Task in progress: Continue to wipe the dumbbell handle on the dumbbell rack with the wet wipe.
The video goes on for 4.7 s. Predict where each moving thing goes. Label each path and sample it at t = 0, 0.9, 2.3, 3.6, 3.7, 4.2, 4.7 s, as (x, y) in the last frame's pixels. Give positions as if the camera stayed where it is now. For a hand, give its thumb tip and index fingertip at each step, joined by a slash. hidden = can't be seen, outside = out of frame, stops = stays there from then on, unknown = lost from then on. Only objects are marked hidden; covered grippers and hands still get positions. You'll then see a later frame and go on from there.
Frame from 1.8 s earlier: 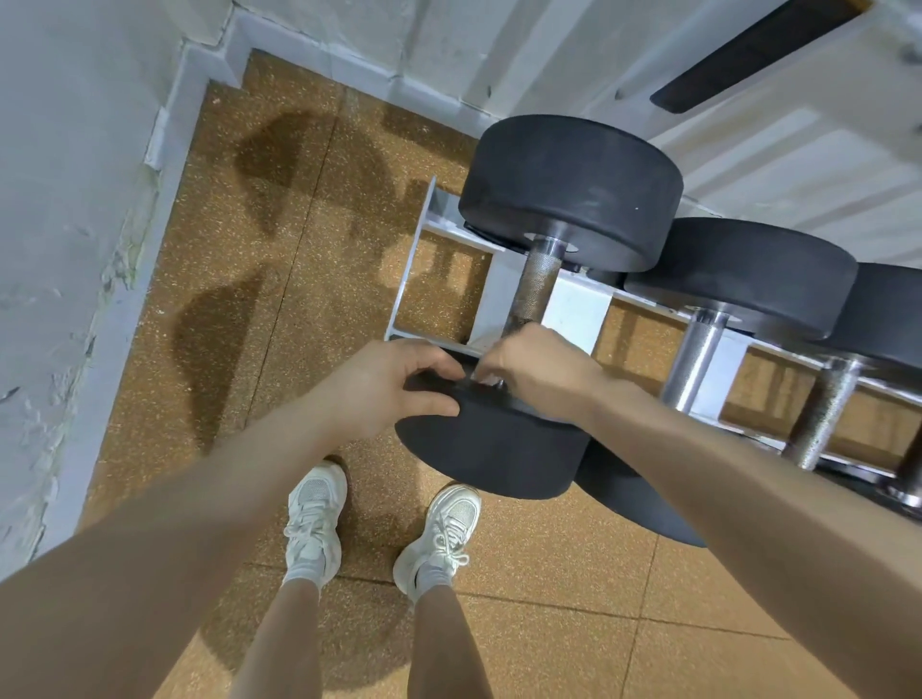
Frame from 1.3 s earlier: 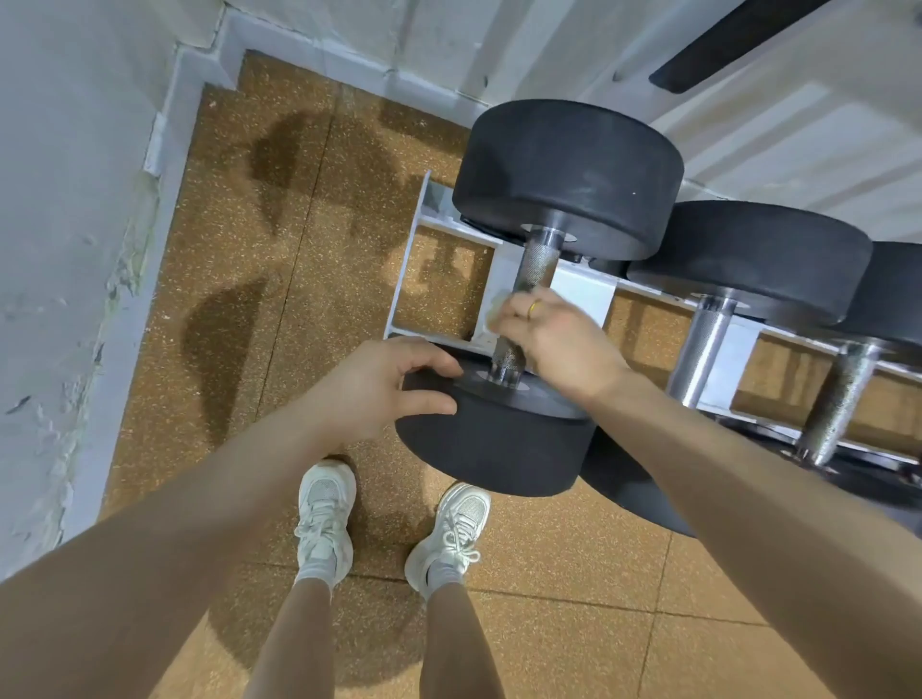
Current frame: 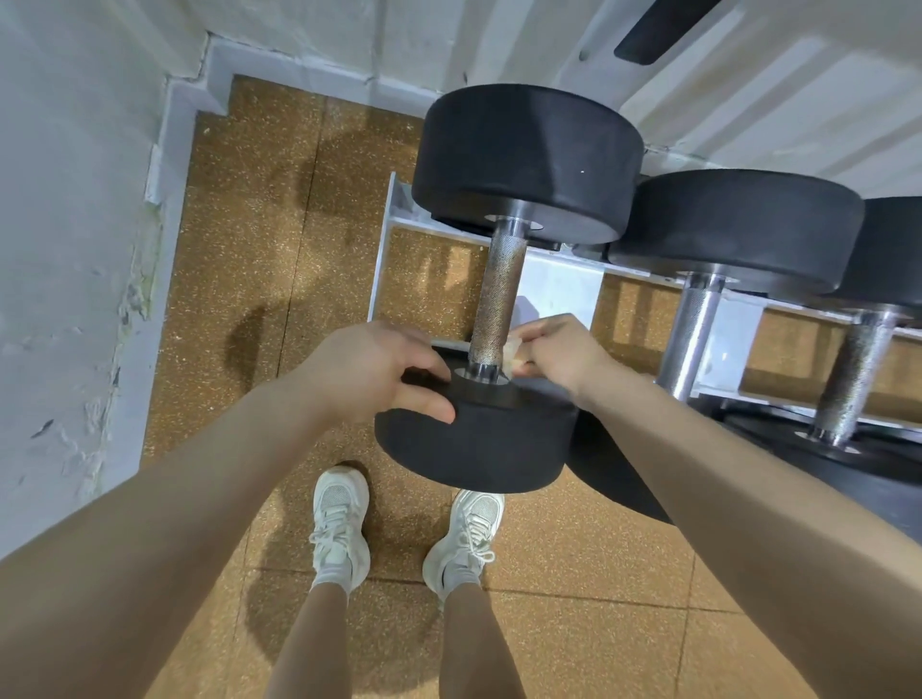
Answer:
stained white wet wipe: (511, 355) (516, 347) (522, 295) (535, 277) (554, 270) (513, 365) (512, 359)
left hand: (461, 411)/(456, 377) (459, 409)/(452, 381) (457, 407)/(454, 370) (438, 395)/(441, 370) (452, 402)/(445, 377) (452, 403)/(442, 379) (444, 399)/(442, 377)
right hand: (520, 359)/(504, 350) (507, 361)/(509, 359) (529, 290)/(517, 290) (561, 287)/(534, 268) (562, 288)/(560, 265) (529, 371)/(511, 375) (532, 364)/(519, 361)

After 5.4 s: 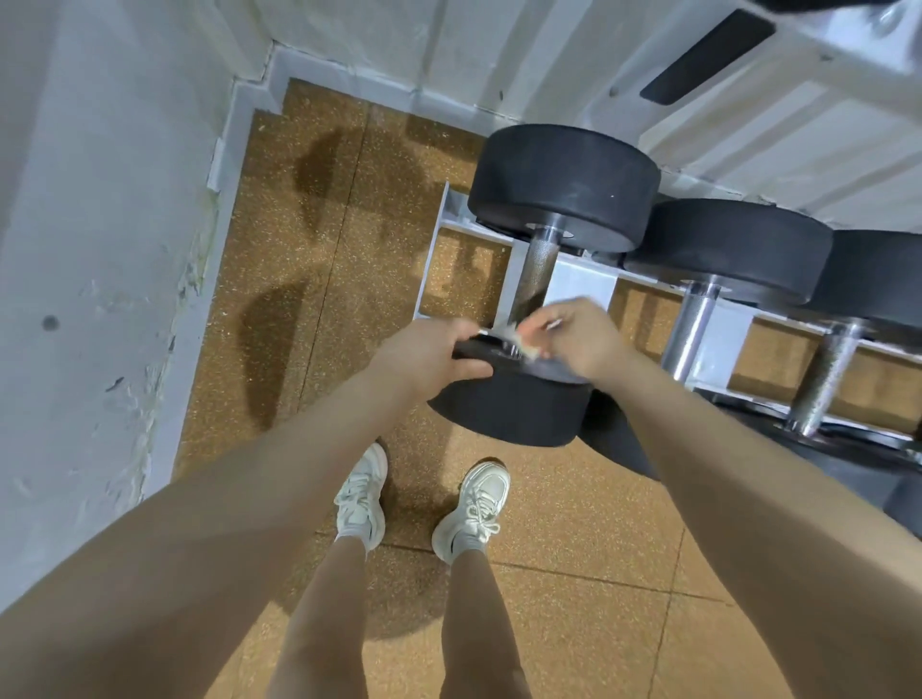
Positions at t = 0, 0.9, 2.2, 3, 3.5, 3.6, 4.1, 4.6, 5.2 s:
stained white wet wipe: (519, 342) (715, 588) outside outside outside outside outside outside outside
left hand: (493, 364)/(487, 326) (742, 572)/(705, 544) outside outside outside outside outside outside outside
right hand: (521, 334)/(513, 332) (739, 541)/(765, 563) outside outside outside outside outside outside outside

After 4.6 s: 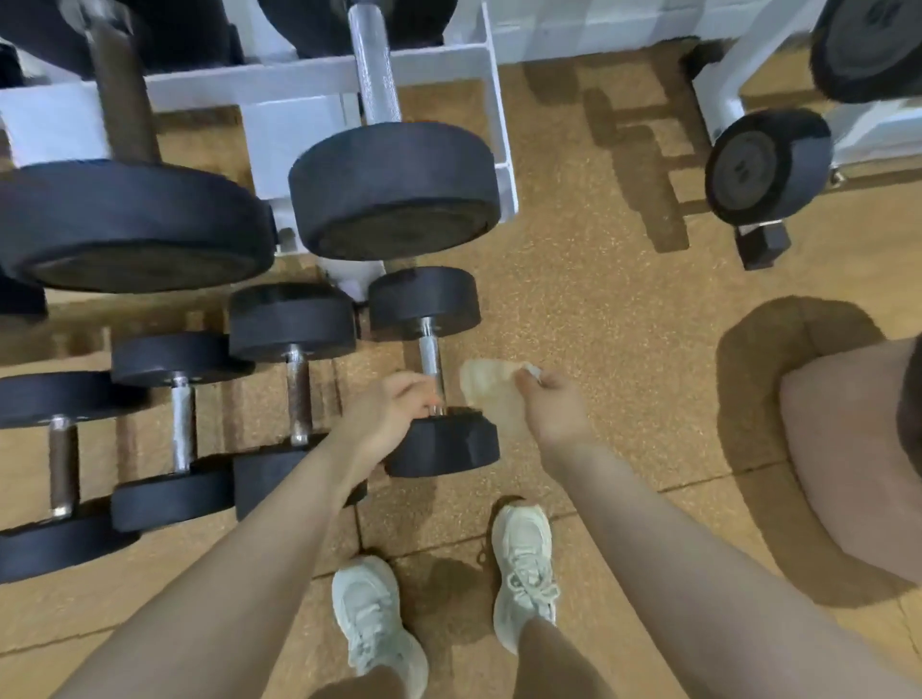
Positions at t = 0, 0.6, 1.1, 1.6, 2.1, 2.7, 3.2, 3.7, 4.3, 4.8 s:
stained white wet wipe: (496, 389) (441, 358) (447, 356) (437, 358) (439, 384) (448, 357) (457, 374) (438, 378) (414, 384) (409, 375)
left hand: (433, 377)/(445, 382) (417, 410)/(421, 405) (415, 429)/(418, 415) stops
right hand: (523, 367)/(514, 375) (435, 347)/(433, 353) (445, 345)/(440, 340) (437, 356)/(426, 351) (437, 374)/(422, 379) (448, 353)/(444, 348) (462, 373)/(452, 374) (457, 410)/(460, 407) (432, 398)/(429, 402) (425, 382)/(417, 384)

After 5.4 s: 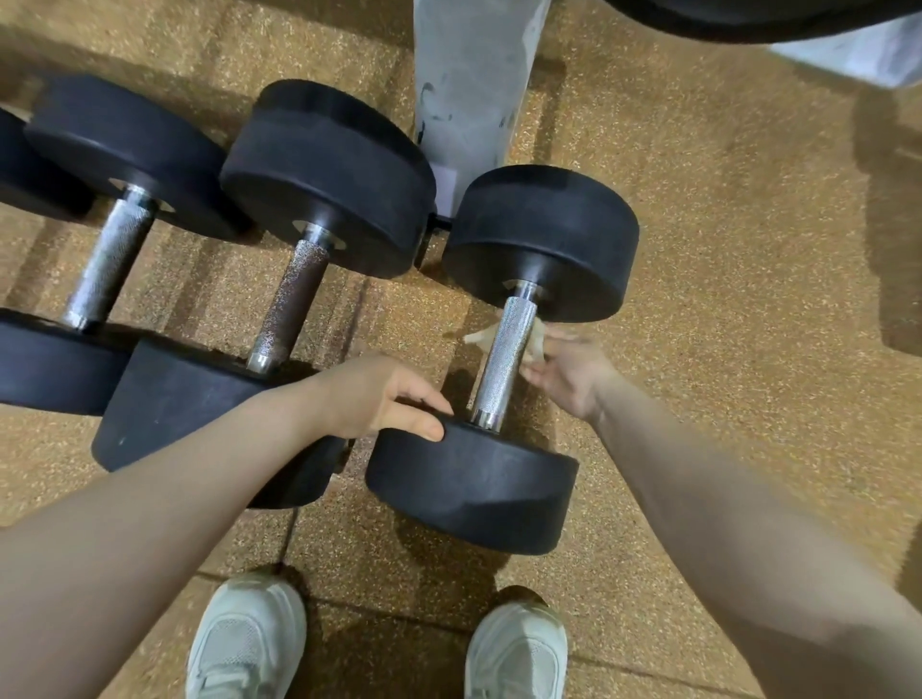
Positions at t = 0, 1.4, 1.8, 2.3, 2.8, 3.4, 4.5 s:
stained white wet wipe: (519, 339) (337, 312) (194, 293) (287, 261) (283, 257) hidden (296, 252)
left hand: (445, 431)/(461, 410) (325, 287)/(309, 275) (227, 268)/(198, 277) (164, 366)/(204, 347) (171, 366)/(199, 353) (163, 366)/(198, 352) (161, 366)/(200, 345)
right hand: (521, 347)/(502, 342) (356, 319)/(351, 269) (191, 300)/(194, 286) (282, 265)/(291, 272) (284, 250)/(287, 250) (283, 270)/(274, 264) (311, 252)/(300, 248)

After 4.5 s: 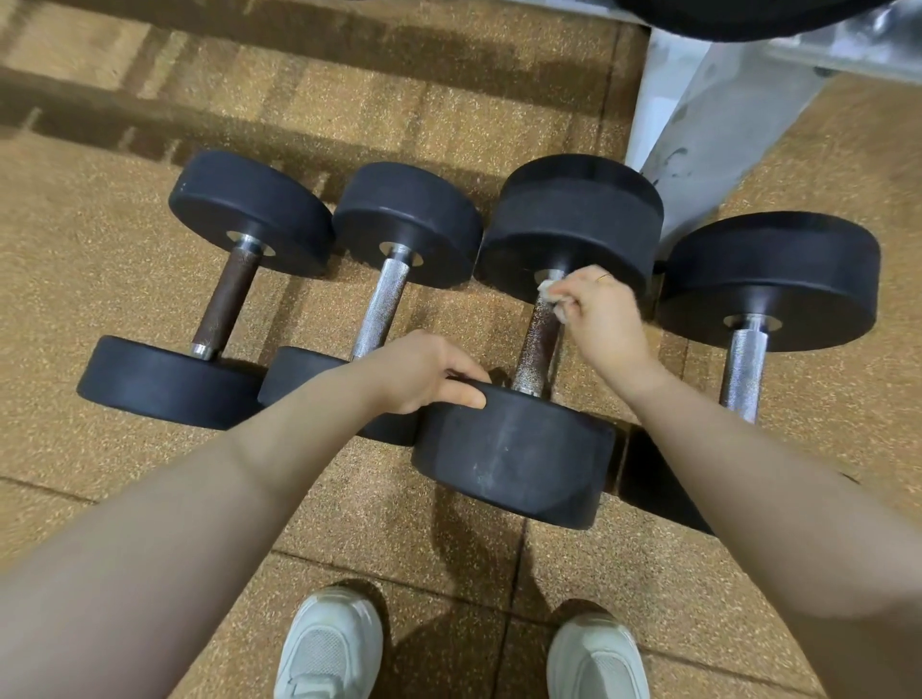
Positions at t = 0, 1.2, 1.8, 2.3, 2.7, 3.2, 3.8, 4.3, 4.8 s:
stained white wet wipe: (552, 297) (570, 314) (552, 369) (560, 309) (545, 305) (527, 319) (581, 324) (570, 325) (571, 313)
right hand: (570, 296)/(552, 293) (565, 339)/(561, 323) (552, 365)/(554, 352) (573, 306)/(558, 293) (560, 308)/(538, 306) (534, 315)/(506, 318) (601, 316)/(577, 307) (559, 343)/(552, 323) (559, 328)/(553, 315)

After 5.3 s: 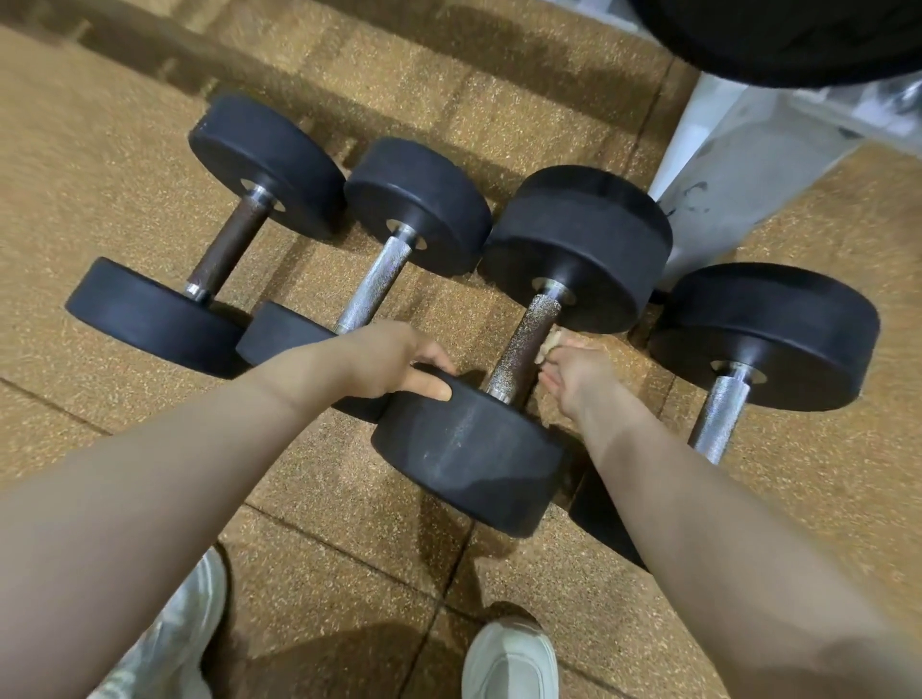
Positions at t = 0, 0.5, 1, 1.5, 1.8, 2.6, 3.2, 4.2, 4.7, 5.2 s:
stained white wet wipe: (549, 346) (547, 365) (364, 290) (305, 287) (312, 269) (325, 260) (376, 249) (351, 289) (342, 306) (379, 242)
left hand: (451, 392)/(457, 373) (434, 366)/(449, 343) (277, 325)/(312, 313) (296, 263)/(288, 261) (283, 244)/(276, 259) (296, 203)/(340, 250) (278, 328)/(302, 319) stops
right hand: (548, 356)/(547, 346) (550, 370)/(536, 351) (372, 294)/(356, 282) (338, 249)/(325, 283) (355, 242)/(335, 248) (300, 287)/(341, 281) (378, 268)/(383, 259) (339, 278)/(326, 282) (357, 317)/(341, 317) (384, 253)/(383, 250)

